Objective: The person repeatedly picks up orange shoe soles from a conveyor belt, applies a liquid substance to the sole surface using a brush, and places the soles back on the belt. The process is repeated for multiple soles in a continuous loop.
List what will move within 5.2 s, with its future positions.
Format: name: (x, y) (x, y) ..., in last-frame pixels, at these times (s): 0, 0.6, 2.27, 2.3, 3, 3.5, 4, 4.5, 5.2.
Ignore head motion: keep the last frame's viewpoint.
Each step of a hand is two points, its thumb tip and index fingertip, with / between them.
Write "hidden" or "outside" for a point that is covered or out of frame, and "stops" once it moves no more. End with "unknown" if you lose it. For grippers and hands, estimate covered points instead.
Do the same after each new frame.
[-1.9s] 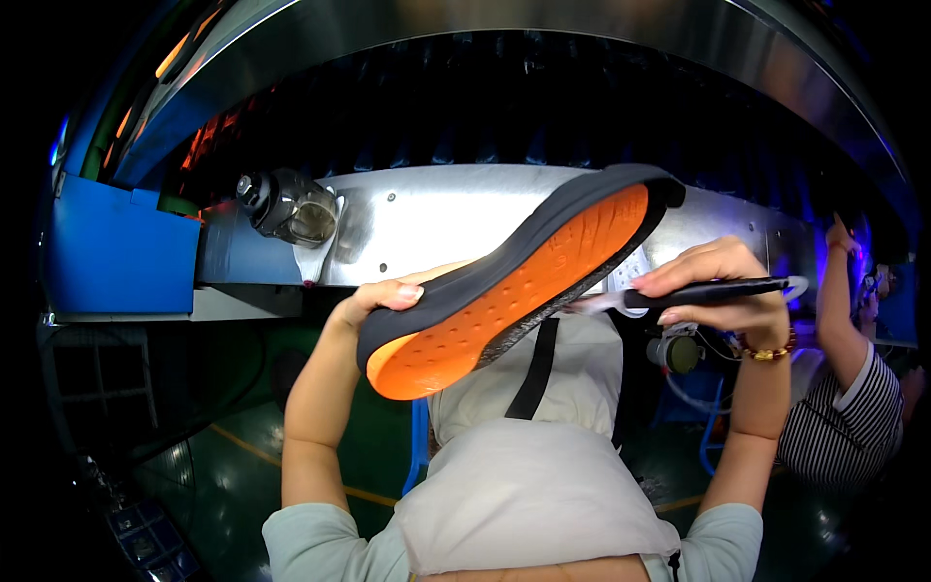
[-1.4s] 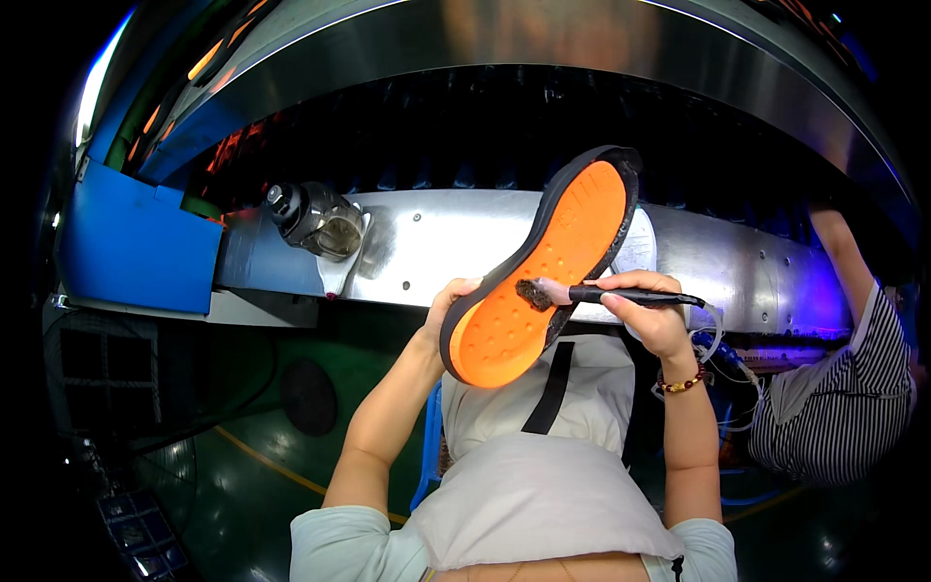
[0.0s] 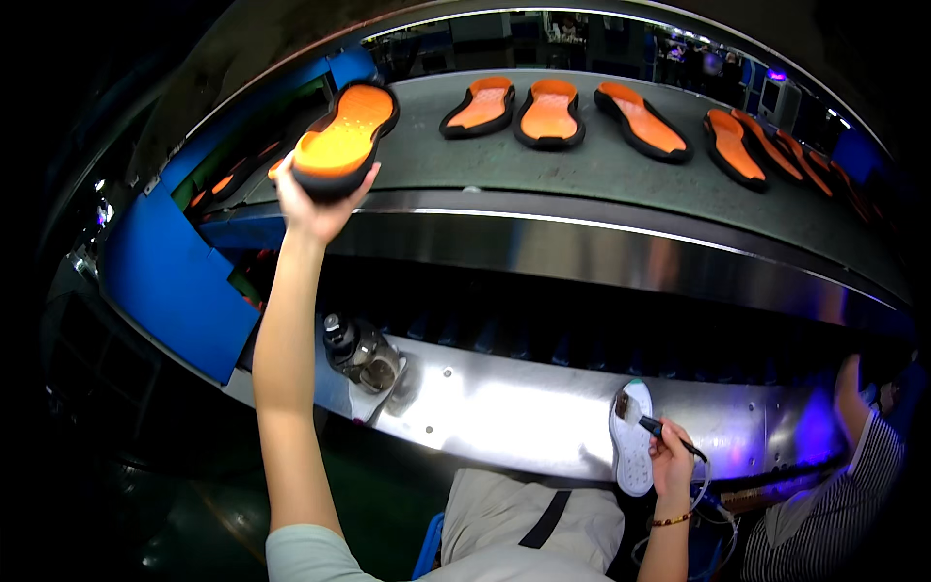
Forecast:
orange shoe sole with black rim: (343, 140) (511, 102) (523, 159) (523, 159) (523, 159) (523, 159) (523, 159) hidden hidden
orange shoe sole with black rim: (480, 108) (480, 108) (565, 444) (567, 448) (538, 424) (563, 445) (552, 416) (534, 395) (556, 377)
black-handled glue brush with tube: (655, 426) (660, 443) (626, 432) (621, 419) (596, 483) (596, 500) (618, 459) (645, 473) (635, 481)
left hand: (298, 150)/(342, 138) (487, 75)/(511, 94) (522, 404)/(581, 403) (521, 407)/(582, 405) (494, 392)/(550, 387) (510, 405)/(578, 397) (486, 394)/(559, 365) (453, 374)/(539, 331) (469, 353)/(559, 334)
right hand: (667, 428)/(663, 420) (673, 446)/(668, 439) (634, 438)/(634, 424) (630, 427)/(629, 415) (581, 486)/(579, 473) (591, 493)/(584, 479) (611, 471)/(609, 456) (630, 492)/(631, 478) (643, 488)/(646, 473)

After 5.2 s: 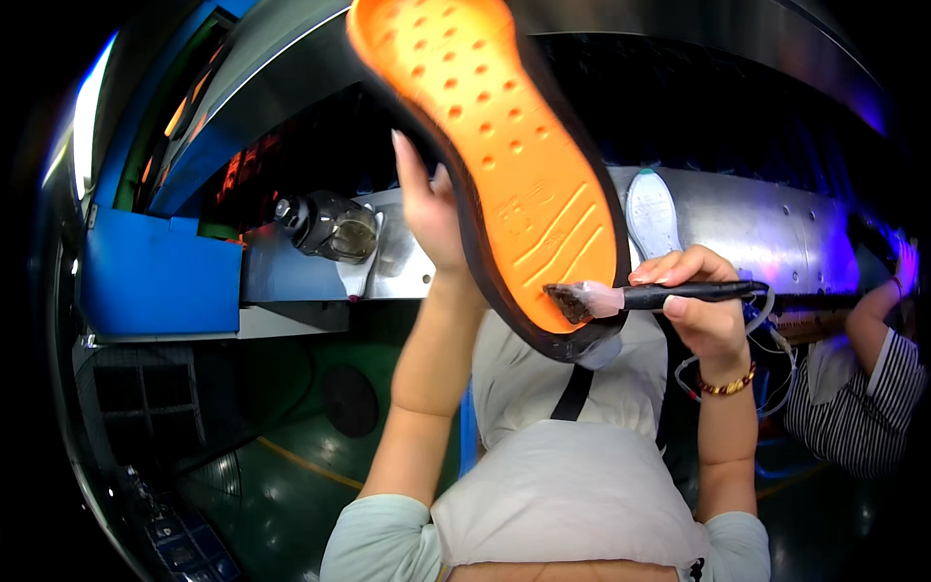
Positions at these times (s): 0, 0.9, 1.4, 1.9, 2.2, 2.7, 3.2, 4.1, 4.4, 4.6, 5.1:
orange shoe sole with black rim: (502, 160) (556, 140) (602, 179) (603, 192) (621, 252) (601, 279) (566, 268) (557, 240) (521, 221) (503, 207) (487, 192)
black-handled glue brush with tube: (655, 297) (629, 311) (633, 281) (616, 339) (630, 339) (676, 302) (637, 252) (609, 279) (621, 320) (635, 295) (667, 319)
left hand: (378, 165)/(482, 101) (441, 206)/(506, 165) (481, 217)/(558, 198) (485, 219)/(567, 221) (520, 211)/(581, 233) (515, 236)/(560, 257) (492, 208)/(575, 210) (448, 208)/(549, 174) (410, 202)/(508, 149) (384, 197)/(483, 129) (358, 175)/(467, 103)
right hand: (667, 307)/(668, 283) (620, 342)/(614, 322) (636, 296)/(632, 271) (619, 354)/(613, 337) (634, 361)/(625, 346) (665, 337)/(651, 326) (641, 270)/(637, 246) (597, 296)/(590, 274) (610, 337)/(602, 320) (622, 330)/(616, 312) (654, 340)/(648, 316)

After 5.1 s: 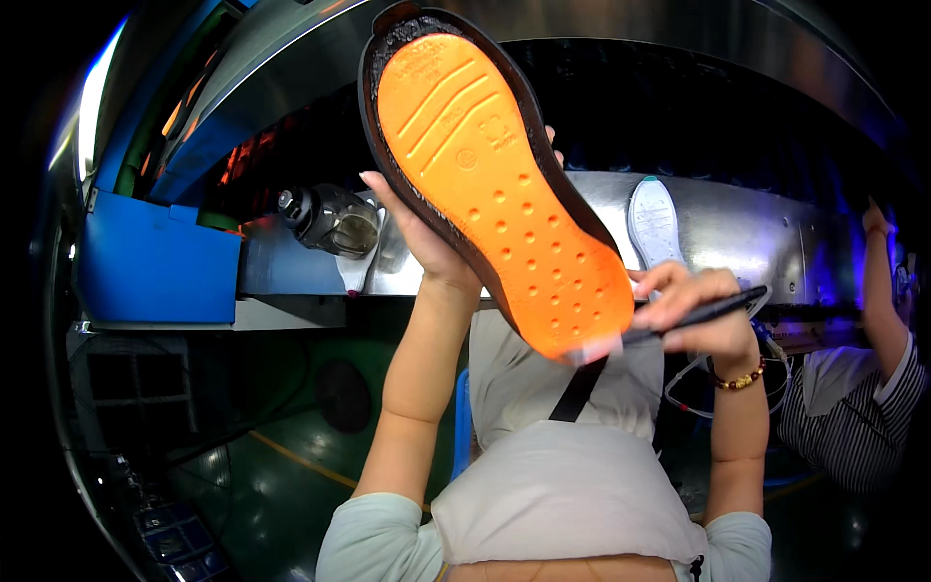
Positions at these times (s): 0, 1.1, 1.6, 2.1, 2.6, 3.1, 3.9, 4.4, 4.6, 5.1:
orange shoe sole with black rim: (495, 192) (596, 295) (581, 299) (556, 292) (536, 274) (554, 263) (542, 249) (529, 239) (542, 237) (526, 233)
black-handled glue brush with tube: (666, 323) (657, 363) (676, 329) (700, 286) (693, 300) (603, 246) (587, 258) (621, 293) (625, 224) (629, 250)
left hand: (367, 170)/(479, 103) (553, 247)/(579, 287) (513, 258)/(545, 293) (446, 268)/(498, 288) (450, 264)/(499, 276) (526, 253)/(564, 279) (488, 244)/(536, 255) (471, 231)/(525, 234) (471, 230)/(526, 230) (454, 235)/(514, 229)
right hand: (653, 343)/(648, 319) (654, 380)/(633, 374) (671, 352)/(657, 344) (695, 304)/(687, 289) (686, 316)/(675, 294) (571, 235)/(583, 263) (586, 287)/(575, 262) (599, 285)/(591, 273) (607, 231)/(604, 223) (639, 263)/(628, 240)

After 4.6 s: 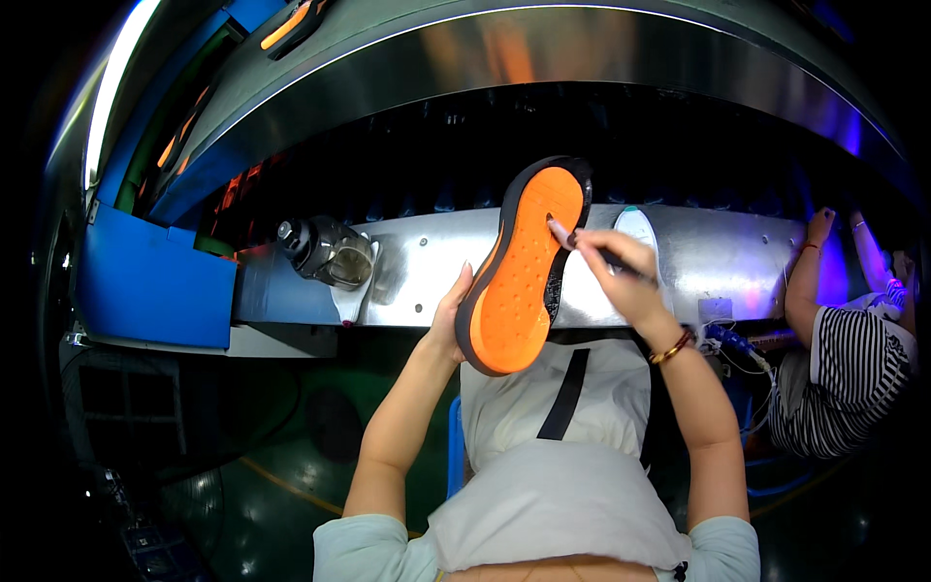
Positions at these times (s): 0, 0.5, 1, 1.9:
black-handled glue brush with tube: (596, 250) (599, 273) (575, 290) (580, 260)
right hand: (580, 257)/(577, 250) (609, 283)/(598, 264) (579, 307)/(564, 287) (564, 265)/(556, 253)

